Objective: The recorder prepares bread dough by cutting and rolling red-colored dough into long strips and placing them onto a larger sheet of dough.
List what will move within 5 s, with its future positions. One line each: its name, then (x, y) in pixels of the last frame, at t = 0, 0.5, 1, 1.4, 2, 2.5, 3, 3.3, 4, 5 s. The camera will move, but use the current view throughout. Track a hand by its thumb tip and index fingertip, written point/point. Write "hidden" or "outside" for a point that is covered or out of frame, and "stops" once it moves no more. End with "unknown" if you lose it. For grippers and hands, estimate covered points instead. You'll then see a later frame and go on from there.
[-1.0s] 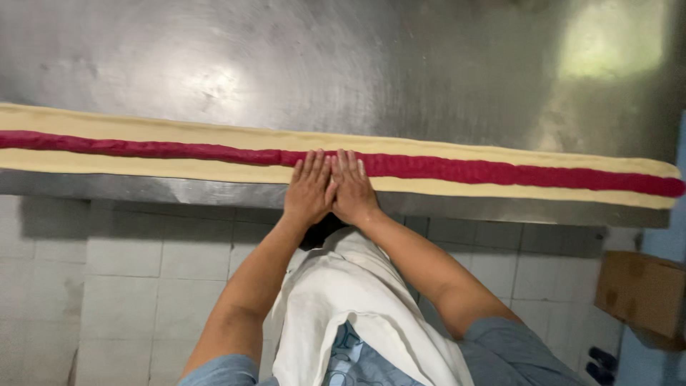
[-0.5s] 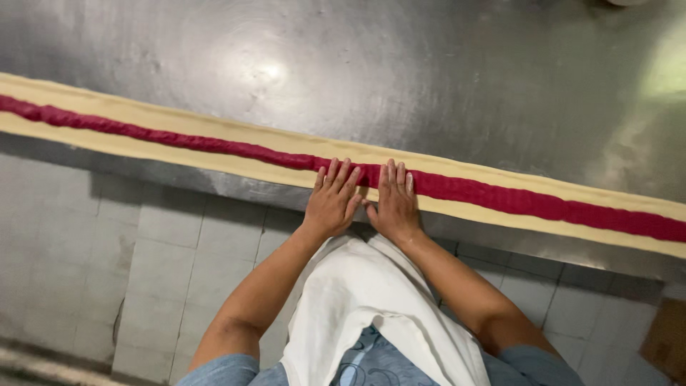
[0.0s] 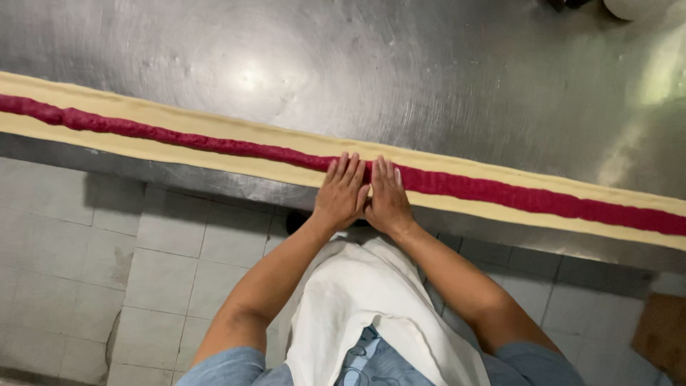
long red dough strip: (354, 168) (362, 163) (345, 170) (336, 168) (374, 173) (360, 162) (348, 153) (357, 155) (367, 158) (406, 174)
left hand: (366, 188)/(357, 162) (361, 188)/(355, 161) (356, 192)/(351, 164) (344, 192)/(336, 165) (353, 189)/(343, 161) (366, 185)/(358, 155) (353, 175)/(344, 147) (345, 176)/(334, 148) (354, 174)/(345, 147) (369, 190)/(365, 161)
right hand: (364, 191)/(372, 161) (357, 189)/(366, 159) (348, 195)/(357, 161) (339, 199)/(348, 164) (344, 191)/(355, 159) (356, 193)/(370, 162) (345, 186)/(358, 150) (341, 180)/(349, 146) (346, 179)/(361, 146) (362, 188)/(374, 156)

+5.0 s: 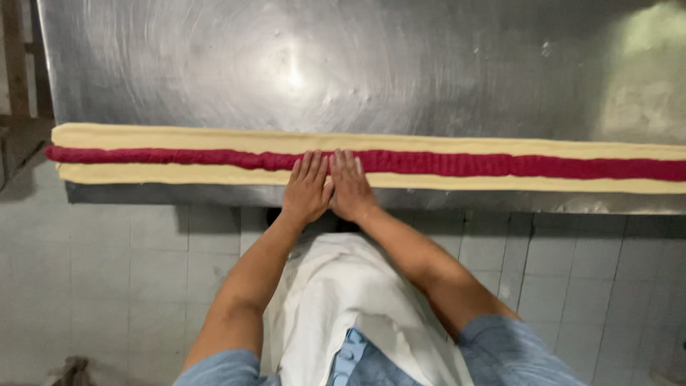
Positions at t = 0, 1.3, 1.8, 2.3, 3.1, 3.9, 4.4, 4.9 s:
long red dough strip: (367, 162) (389, 158) (404, 159) (405, 144) (422, 149) (441, 124) (454, 112) (465, 124)
left hand: (332, 184)/(324, 156) (326, 177)/(314, 150) (328, 175)/(313, 150) (331, 164)/(315, 138) (322, 167)/(309, 143) (351, 141)/(339, 114) (340, 140)/(326, 111) (341, 138)/(327, 111)
right hand: (326, 184)/(332, 150) (323, 187)/(329, 154) (322, 182)/(326, 148) (322, 172)/(331, 134) (315, 184)/(319, 149) (339, 158)/(349, 115) (333, 152)/(341, 112) (328, 153)/(335, 108)

